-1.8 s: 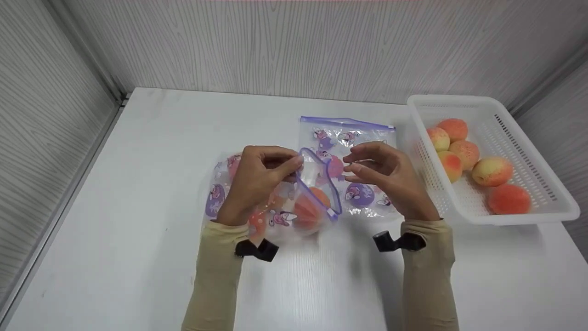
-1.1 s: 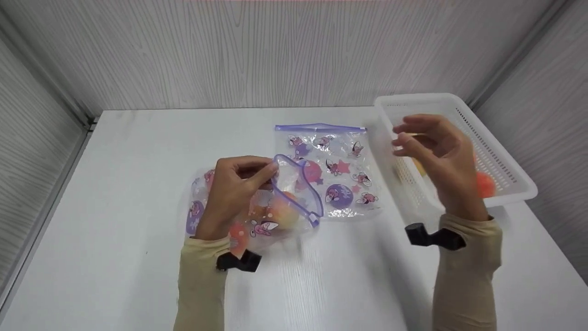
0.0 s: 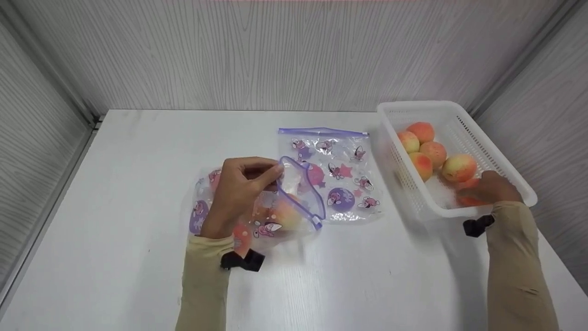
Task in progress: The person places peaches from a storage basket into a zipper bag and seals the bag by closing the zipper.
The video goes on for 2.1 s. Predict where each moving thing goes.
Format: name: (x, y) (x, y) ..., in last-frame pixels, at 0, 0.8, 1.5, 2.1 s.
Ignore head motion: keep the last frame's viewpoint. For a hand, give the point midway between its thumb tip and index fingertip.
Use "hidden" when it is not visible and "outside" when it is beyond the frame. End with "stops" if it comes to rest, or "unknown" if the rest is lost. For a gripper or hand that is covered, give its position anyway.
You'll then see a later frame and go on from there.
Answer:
red-orange peach: (470, 192) (467, 191) (479, 146) hidden
right hand: (464, 186) (460, 191) (475, 140) unknown

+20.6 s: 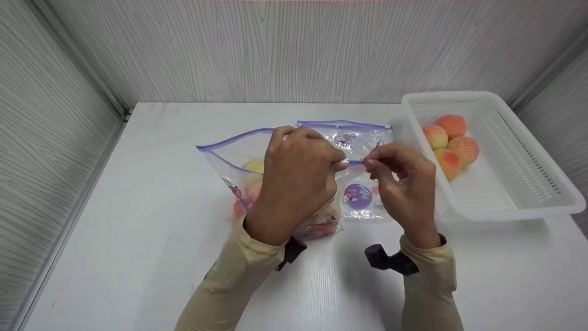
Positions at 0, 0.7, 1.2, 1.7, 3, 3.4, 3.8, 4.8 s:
clear cartoon-print bag with purple zipper: (280, 186) (281, 189) (281, 188) (282, 190) (290, 195) (286, 196) stops
left hand: (338, 155) (325, 156) (324, 154) (324, 154) (296, 156) (269, 155) (247, 155) (242, 159)
right hand: (364, 156) (364, 156) (349, 158) (354, 157) (355, 156) (357, 156) stops

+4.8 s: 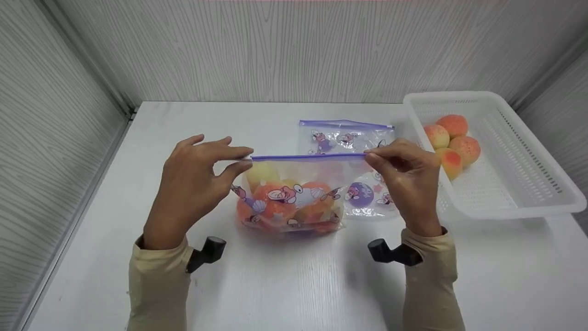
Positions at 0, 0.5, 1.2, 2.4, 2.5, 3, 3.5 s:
left hand: (246, 155) (247, 155) (228, 152) (204, 155) (206, 157) (214, 160) unknown

